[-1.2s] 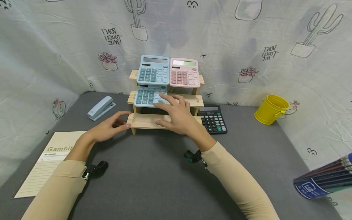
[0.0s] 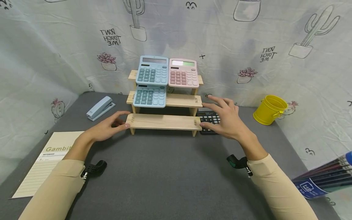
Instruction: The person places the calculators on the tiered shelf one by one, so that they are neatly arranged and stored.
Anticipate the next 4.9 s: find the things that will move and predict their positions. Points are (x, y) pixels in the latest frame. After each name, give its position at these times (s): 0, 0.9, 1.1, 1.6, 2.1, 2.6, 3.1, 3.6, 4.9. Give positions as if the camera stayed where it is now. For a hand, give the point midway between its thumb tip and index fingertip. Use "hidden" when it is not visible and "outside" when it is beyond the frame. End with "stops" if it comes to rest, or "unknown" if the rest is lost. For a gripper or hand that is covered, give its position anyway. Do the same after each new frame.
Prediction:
black calculator: (211, 119) (211, 119) (211, 119) (211, 119) (208, 119) (208, 118) (214, 115) (220, 113) (205, 110)
right hand: (201, 115) (206, 112) (205, 112) (202, 114) (200, 117) (197, 117) (203, 114) (211, 112) (195, 112)

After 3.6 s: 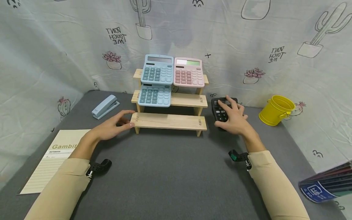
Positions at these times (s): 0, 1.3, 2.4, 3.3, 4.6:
black calculator: (226, 113) (211, 110) (195, 106) (187, 101) (186, 96)
right hand: (216, 111) (200, 112) (183, 107) (174, 98) (179, 100)

